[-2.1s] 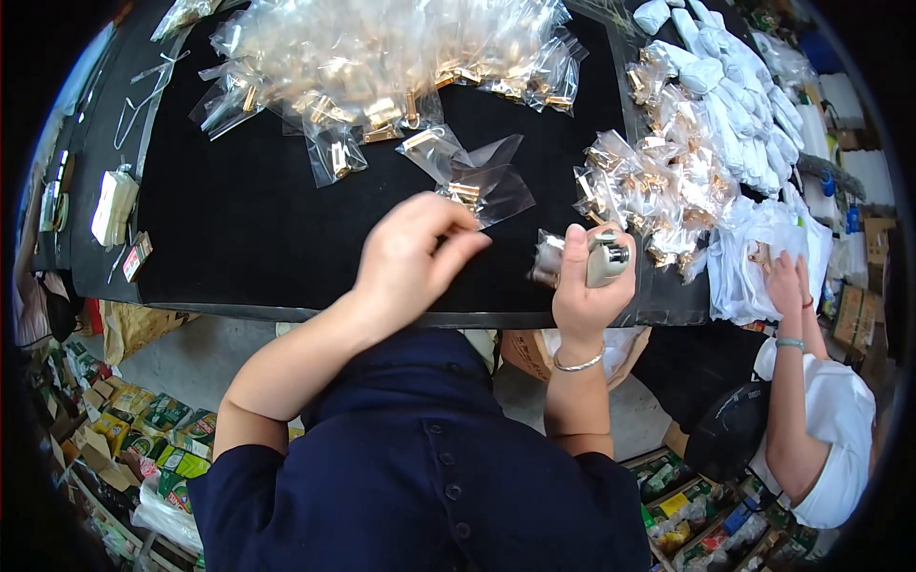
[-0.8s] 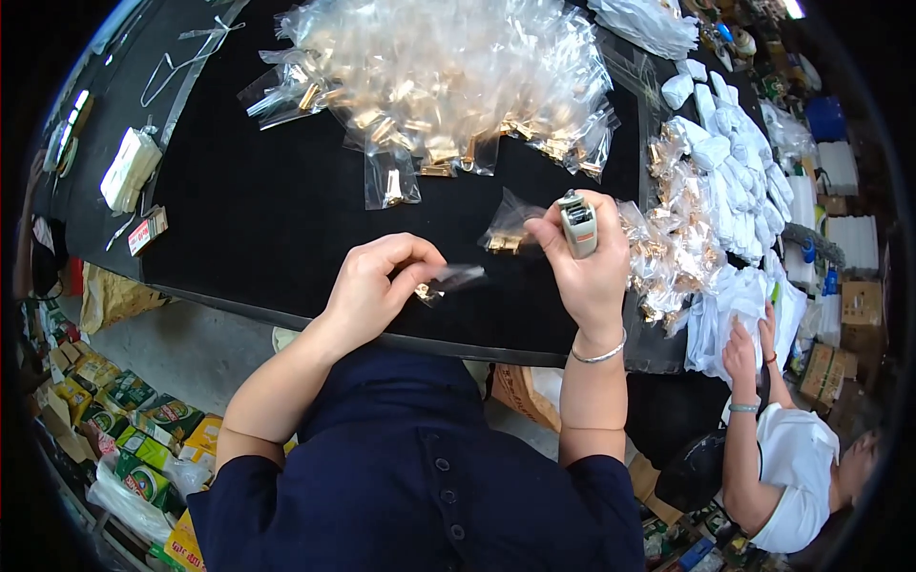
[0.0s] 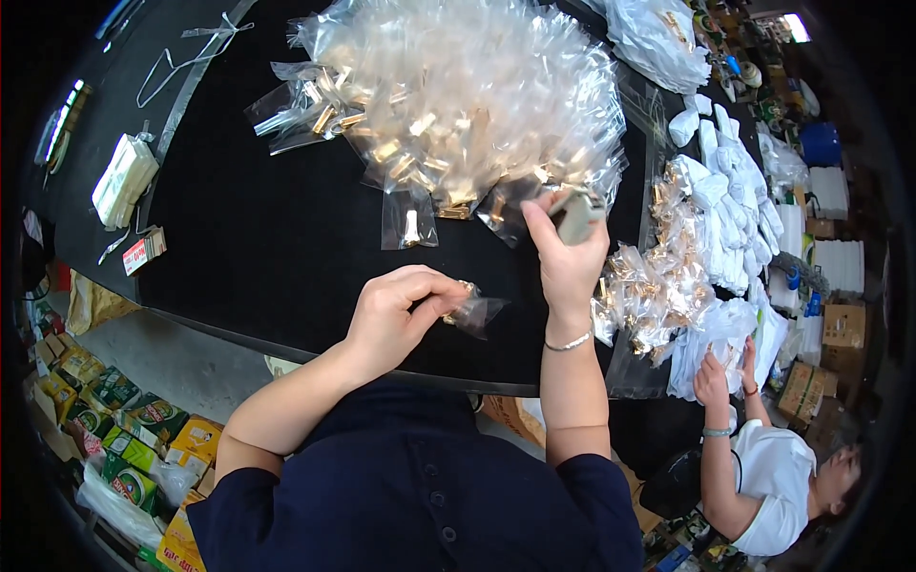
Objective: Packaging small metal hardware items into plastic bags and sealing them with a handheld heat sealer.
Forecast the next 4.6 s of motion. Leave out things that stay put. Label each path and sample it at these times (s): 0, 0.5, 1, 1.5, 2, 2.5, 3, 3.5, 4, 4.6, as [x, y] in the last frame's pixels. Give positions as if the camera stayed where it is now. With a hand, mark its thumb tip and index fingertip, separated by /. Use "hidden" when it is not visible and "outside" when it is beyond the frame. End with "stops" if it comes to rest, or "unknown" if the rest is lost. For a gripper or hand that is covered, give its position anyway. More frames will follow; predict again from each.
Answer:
grey handheld stapler: [577, 216] [547, 243] [568, 274] [555, 325] [529, 332] [556, 326] [578, 327] [524, 165] [547, 281] [552, 295]
bunch of clear hardware bags: [471, 309] [457, 289] [429, 292] [482, 339] [478, 313] [490, 326] [518, 340] hidden hidden hidden
clear bag of gold parts: [510, 207] [474, 266] [504, 244] hidden hidden hidden hidden hidden hidden hidden
bunch of clear hardware bags: [409, 219] [409, 219] [409, 219] [409, 219] [409, 219] [409, 219] [409, 219] [409, 219] [371, 250] [350, 259]
left hand: [452, 299]/[455, 295] [445, 281]/[449, 282] [419, 264]/[431, 248] [485, 315]/[486, 314] [468, 296]/[456, 281] [473, 324]/[475, 313] [501, 349]/[499, 339] [389, 186]/[371, 172] [372, 215]/[370, 205] [382, 235]/[382, 230]
right hand: [527, 205]/[549, 199] [486, 247]/[508, 232] [518, 253]/[538, 248] [508, 320]/[523, 308] [489, 327]/[514, 315] [512, 317]/[526, 310] [542, 304]/[556, 302] [474, 174]/[500, 157] [498, 280]/[518, 263] [506, 278]/[527, 269]

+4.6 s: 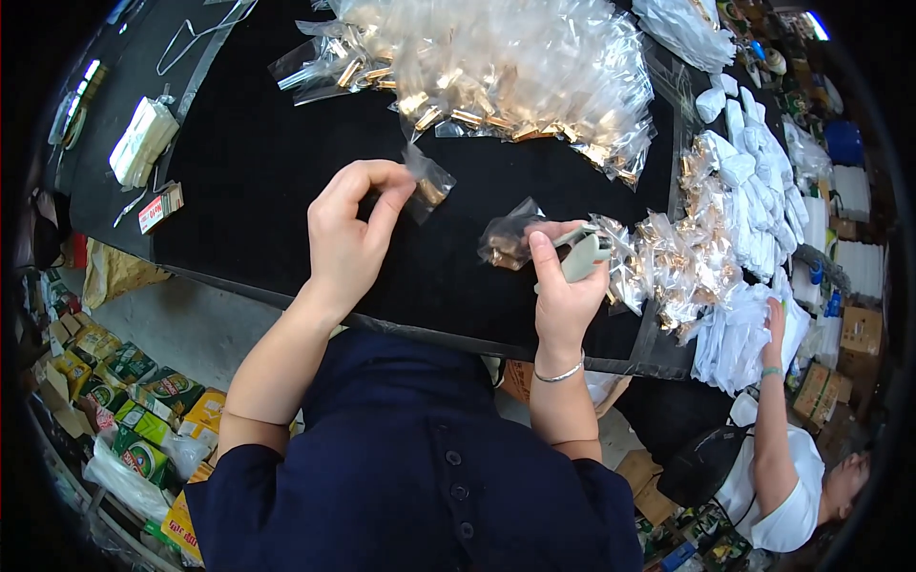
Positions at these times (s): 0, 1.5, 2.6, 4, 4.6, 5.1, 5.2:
grey handheld stapler: [581, 255] [616, 133] [590, 282] [681, 163] [680, 168] [633, 251] [641, 259]
bunch of clear hardware bags: [372, 209] [490, 233] [529, 275] hidden hidden hidden hidden
bunch of clear hardware bags: hidden hidden hidden [587, 185] [611, 164] [508, 221] [504, 227]
clear bag of gold parts: hidden hidden hidden hidden [632, 173] [563, 263] [569, 267]
left hand: [406, 185]/[406, 180] [480, 222]/[486, 220] [522, 265]/[513, 262] [579, 163]/[587, 160] [586, 155]/[599, 152] [498, 198]/[499, 174] [502, 208]/[506, 192]
right hand: [534, 235]/[556, 226] [574, 117]/[595, 117] [550, 263]/[564, 263] [650, 158]/[672, 149] [648, 165]/[668, 157] [595, 241]/[614, 232] [602, 246]/[620, 238]

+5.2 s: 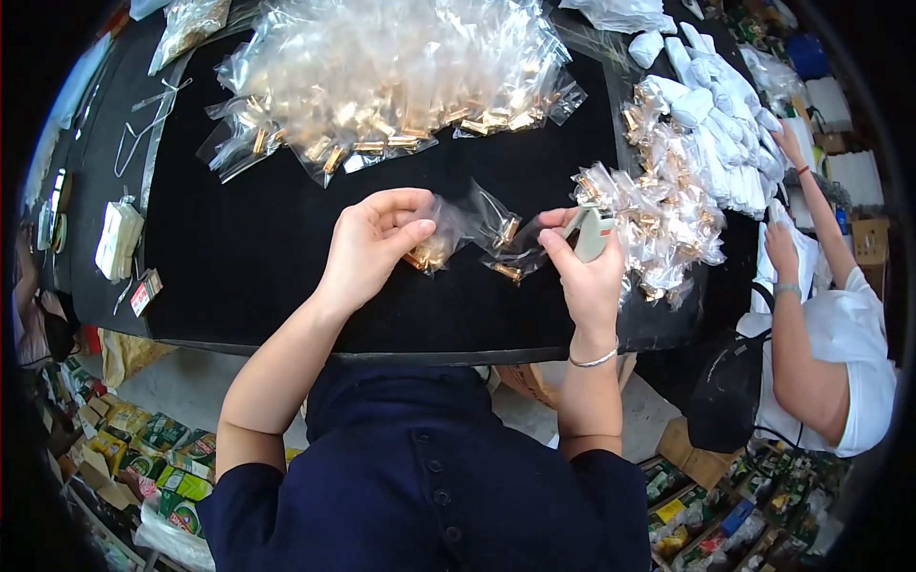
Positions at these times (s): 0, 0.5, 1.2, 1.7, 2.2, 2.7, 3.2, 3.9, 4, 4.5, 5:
grey handheld stapler: [591, 235] [571, 274] [510, 247] [499, 274] [534, 263] [615, 228] [589, 96] [555, 229] [556, 232] [536, 259] [508, 178]
bunch of clear hardware bags: [437, 239] [434, 313] [422, 305] [432, 273] [458, 275] [556, 236] [572, 198] hidden hidden hidden hidden
clear bag of gold parts: [495, 219] [478, 214] [446, 229] hidden hidden hidden hidden hidden hidden hidden hidden
bunch of clear hardware bags: hidden hidden hidden hidden hidden hidden hidden [408, 239] [412, 243] [452, 301] [443, 281]
clear bag of gold parts: hidden hidden hidden hidden hidden hidden hidden [492, 237] [492, 237] [465, 241] hidden
left hand: [429, 222]/[433, 204] [433, 283]/[436, 275] [411, 279]/[419, 274] [426, 260]/[431, 256] [440, 280]/[439, 274] [514, 244]/[519, 226] [506, 119]/[510, 101] [416, 246]/[387, 200] [415, 247]/[397, 212] [444, 281]/[446, 276] [434, 277]/[433, 271]
right hand: [545, 231]/[563, 218] [520, 261]/[545, 247] [460, 248]/[478, 234] [448, 275]/[470, 266] [486, 252]/[503, 251] [577, 202]/[594, 207] [550, 100]/[572, 91] [510, 231]/[528, 220] [512, 227]/[532, 218] [476, 255]/[504, 239] [479, 170]/[487, 154]

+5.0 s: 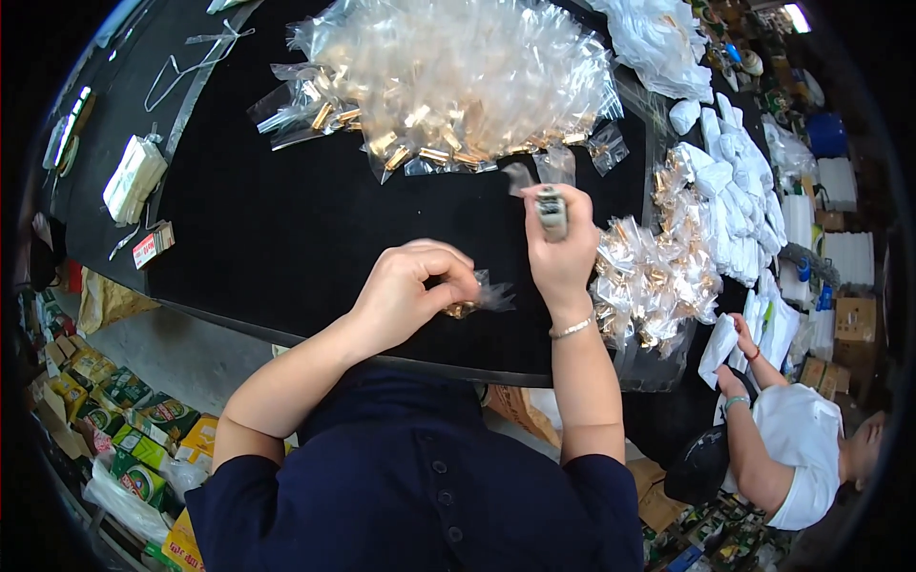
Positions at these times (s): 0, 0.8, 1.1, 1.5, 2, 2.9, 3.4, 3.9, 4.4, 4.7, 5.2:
grey handheld stapler: [551, 213] [542, 277] [550, 279] [570, 300] [662, 190] [625, 96] [575, 247] [595, 260] [571, 256] [600, 265] [514, 341]
bunch of clear hardware bags: [477, 297] [477, 280] [489, 292] [519, 318] [588, 279] [588, 279] hidden hidden hidden hidden hidden
bunch of clear hardware bags: [555, 164] [555, 164] [555, 164] [555, 164] [566, 174] [558, 222] [530, 295] [500, 274] [470, 278] [472, 275] [437, 348]
clear bag of gold parts: hidden hidden hidden hidden hidden hidden hidden [541, 255] [528, 269] [486, 276] [486, 276]
left hand: [466, 292]/[467, 287] [466, 263]/[460, 265] [471, 286]/[467, 278] [504, 311]/[505, 300] [541, 180]/[557, 169] [522, 226]/[531, 224] [509, 283]/[515, 280] [475, 269]/[481, 267] [458, 265]/[462, 257] [458, 260]/[462, 249] [421, 328]/[426, 328]
right hand: [525, 199]/[539, 188] [497, 271]/[514, 263] [512, 269]/[529, 264] [534, 281]/[551, 281] [628, 179]/[646, 177] [597, 102]/[611, 98] [543, 250]/[561, 227] [564, 260]/[581, 241] [549, 257]/[558, 237] [562, 273]/[580, 254] [496, 319]/[515, 317]

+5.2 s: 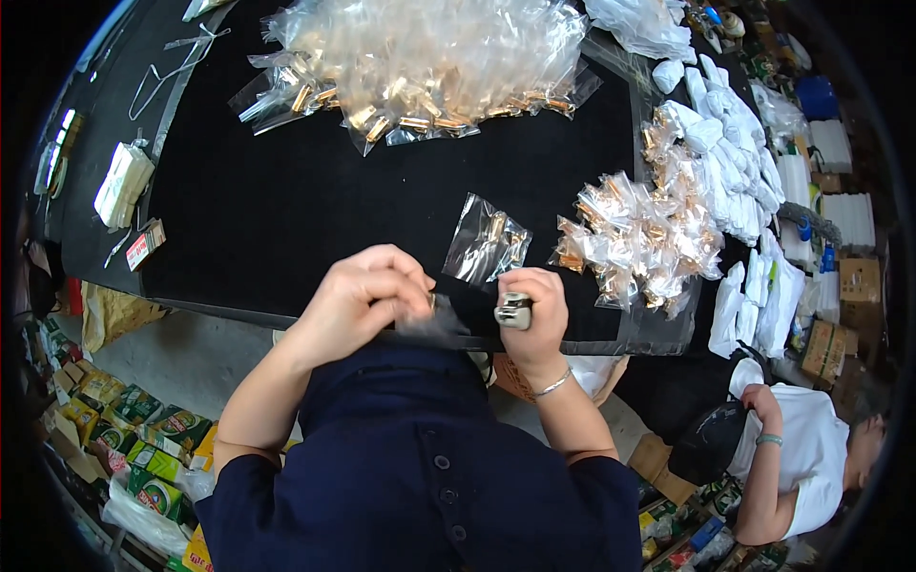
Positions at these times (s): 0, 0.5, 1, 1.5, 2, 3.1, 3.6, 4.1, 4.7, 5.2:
grey handheld stapler: [514, 310] [513, 294] [476, 324] [492, 271] [554, 251] [527, 260] [551, 282] [536, 262] [538, 293] [324, 384]
bunch of clear hardware bags: [431, 316] [441, 348] [454, 358] [380, 251] [422, 259] [466, 264] [492, 290] [487, 262] [479, 223] [475, 222]
clear bag of gold parts: [484, 240] [484, 240] [484, 240] [472, 226] [488, 253] hidden hidden hidden hidden hidden
left hand: [416, 302]/[421, 301] [426, 339]/[434, 337] [444, 334]/[453, 328] [380, 247]/[386, 237] [408, 244]/[417, 223] [441, 265]/[435, 255] [489, 302]/[484, 294] [489, 281]/[492, 268] [450, 284]/[445, 246] [336, 376]/[326, 367]
right hand: [494, 290]/[513, 285] [512, 286]/[519, 270] [466, 323]/[463, 305] [483, 259]/[491, 256] [509, 246]/[524, 239] [483, 253]/[500, 245] [505, 259]/[522, 262] [510, 239]/[531, 244] [596, 274]/[552, 246] [337, 399]/[352, 359]

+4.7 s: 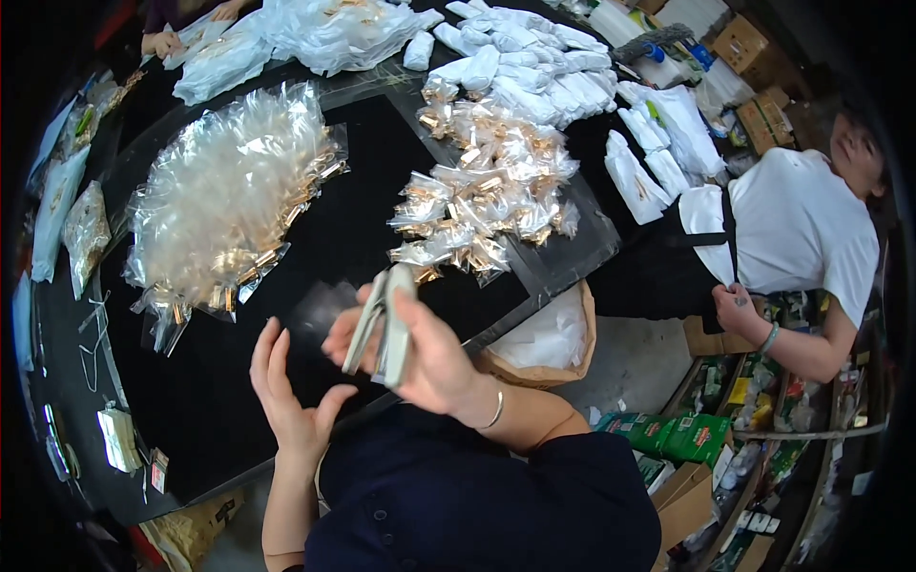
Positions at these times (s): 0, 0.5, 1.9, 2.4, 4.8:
grey handheld stapler: [384, 327] [312, 488] [281, 419] hidden [248, 512]
left hand: [333, 366]/[305, 345] [319, 478]/[307, 476] [257, 447]/[263, 426] [185, 464]/[198, 437] [221, 509]/[232, 497]
right hand: [416, 277]/[368, 287] [323, 493]/[315, 460] [278, 439]/[288, 420] [282, 497]/[274, 469] unknown

